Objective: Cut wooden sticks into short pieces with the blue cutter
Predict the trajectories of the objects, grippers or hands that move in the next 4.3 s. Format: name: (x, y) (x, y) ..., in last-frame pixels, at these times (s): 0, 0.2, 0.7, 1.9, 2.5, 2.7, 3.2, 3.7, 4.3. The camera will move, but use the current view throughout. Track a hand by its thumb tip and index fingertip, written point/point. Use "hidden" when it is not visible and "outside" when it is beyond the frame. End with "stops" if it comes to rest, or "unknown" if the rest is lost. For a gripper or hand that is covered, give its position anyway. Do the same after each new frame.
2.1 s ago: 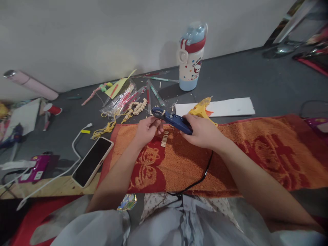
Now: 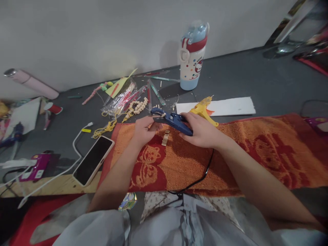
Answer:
left hand: (157, 122)/(160, 129) (158, 122)/(160, 128) (160, 120)/(159, 128) (162, 119)/(157, 130) (161, 116)/(162, 124) (161, 117)/(163, 124) (161, 117)/(162, 124) (157, 123)/(159, 127) (159, 121)/(159, 129)
right hand: (181, 134)/(178, 119) (179, 132)/(180, 120) (184, 132)/(182, 128) (181, 132)/(179, 124) (182, 133)/(180, 130) (183, 134)/(181, 130) (183, 133)/(180, 129) (181, 131)/(179, 118) (181, 134)/(179, 124)

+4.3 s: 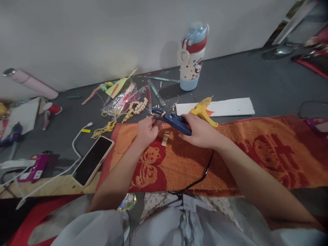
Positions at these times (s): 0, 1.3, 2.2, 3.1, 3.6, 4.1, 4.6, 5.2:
blue cutter: (175, 121) (185, 106) (190, 103) (184, 99) (190, 97) (187, 101) stops
short wooden stick piece: (157, 117) (178, 128) (177, 124) (176, 125) (167, 132) stops
left hand: (159, 121)/(159, 129) (177, 131)/(178, 132) (176, 125)/(176, 129) (182, 128)/(180, 132) (165, 134)/(164, 135) (163, 129)/(165, 130) (161, 129)/(165, 131) (165, 129)/(164, 131)
right hand: (181, 134)/(179, 124) (178, 128)/(180, 121) (179, 123)/(181, 117) (178, 125)/(180, 118) (181, 122)/(183, 115) (180, 123)/(182, 117) stops

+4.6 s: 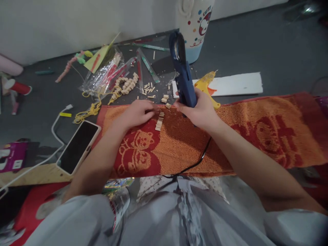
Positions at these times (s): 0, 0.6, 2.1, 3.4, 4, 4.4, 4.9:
blue cutter: (183, 73) (184, 73) (171, 95) (172, 98) (172, 97) stops
right hand: (174, 104)/(177, 97) (174, 105)/(177, 96) (169, 117)/(169, 110) (170, 119)/(172, 113) (170, 119)/(172, 113) stops

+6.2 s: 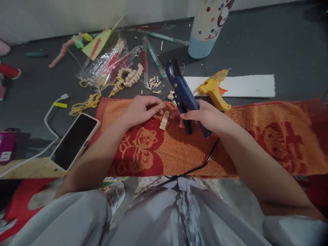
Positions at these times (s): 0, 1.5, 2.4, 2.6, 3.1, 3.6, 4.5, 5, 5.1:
blue cutter: (183, 94) (184, 92) (190, 90) (194, 87) (196, 85) (197, 85) (200, 88) (200, 85) (201, 84)
thin wooden stick: hidden hidden hidden hidden hidden hidden (152, 129) (153, 121) (155, 117)
left hand: (166, 107)/(164, 110) (166, 106)/(165, 109) (160, 97)/(160, 101) (159, 97)/(160, 101) (159, 98)/(160, 101) (155, 97)/(161, 95) (151, 132)/(152, 128) (150, 126)/(156, 121) (153, 122)/(157, 117)
right hand: (178, 118)/(179, 110) (179, 116)/(180, 110) (182, 115)/(185, 109) (186, 109)/(187, 104) (186, 107)/(185, 101) (186, 108)/(186, 102) (187, 110)/(189, 104) (192, 112)/(190, 104) (194, 113)/(191, 103)

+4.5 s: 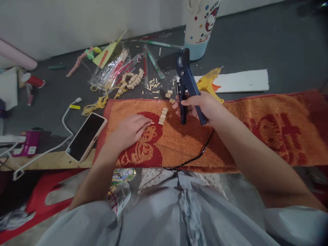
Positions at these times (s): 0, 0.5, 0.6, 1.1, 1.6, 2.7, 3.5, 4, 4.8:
blue cutter: (189, 84) (189, 82) (190, 80) (191, 81) (189, 81) (188, 82) (177, 85) (174, 91) (171, 93)
thin wooden stick: (151, 124) (152, 117) (154, 113) (162, 105) (162, 106) (162, 106) (142, 69) (149, 69) (148, 77)
left hand: (150, 126)/(152, 123) (149, 121)/(154, 117) (151, 117)/(155, 113) (163, 103)/(164, 104) (163, 106)/(164, 107) (163, 107)/(163, 107) (145, 72)/(142, 71) (148, 71)/(147, 70) (154, 78)/(143, 79)
right hand: (179, 104)/(181, 99) (184, 105)/(182, 98) (185, 106)/(183, 98) (186, 105)/(185, 96) (185, 106)/(182, 95) (185, 105)/(182, 97) (185, 107)/(183, 89) (181, 110)/(180, 92) (181, 111)/(178, 96)

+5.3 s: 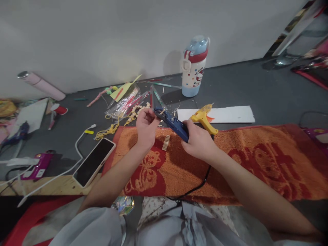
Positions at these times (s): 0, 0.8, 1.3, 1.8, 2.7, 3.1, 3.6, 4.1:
thin wooden stick: (157, 115) (157, 116) (161, 116) (160, 118) (161, 120) (164, 118) (160, 120) (160, 118)
left hand: (162, 115)/(153, 115) (161, 117)/(153, 114) (163, 116)/(160, 117) (158, 123)/(158, 129) (161, 123)/(161, 127) (164, 123)/(164, 123) (158, 124)/(161, 127) (161, 121)/(163, 121)
right hand: (183, 139)/(181, 127) (183, 139)/(182, 128) (183, 137)/(183, 131) (182, 139)/(180, 132) (183, 139)/(180, 133) (183, 139)/(180, 135) (180, 138)/(179, 133) (181, 139)/(178, 127)

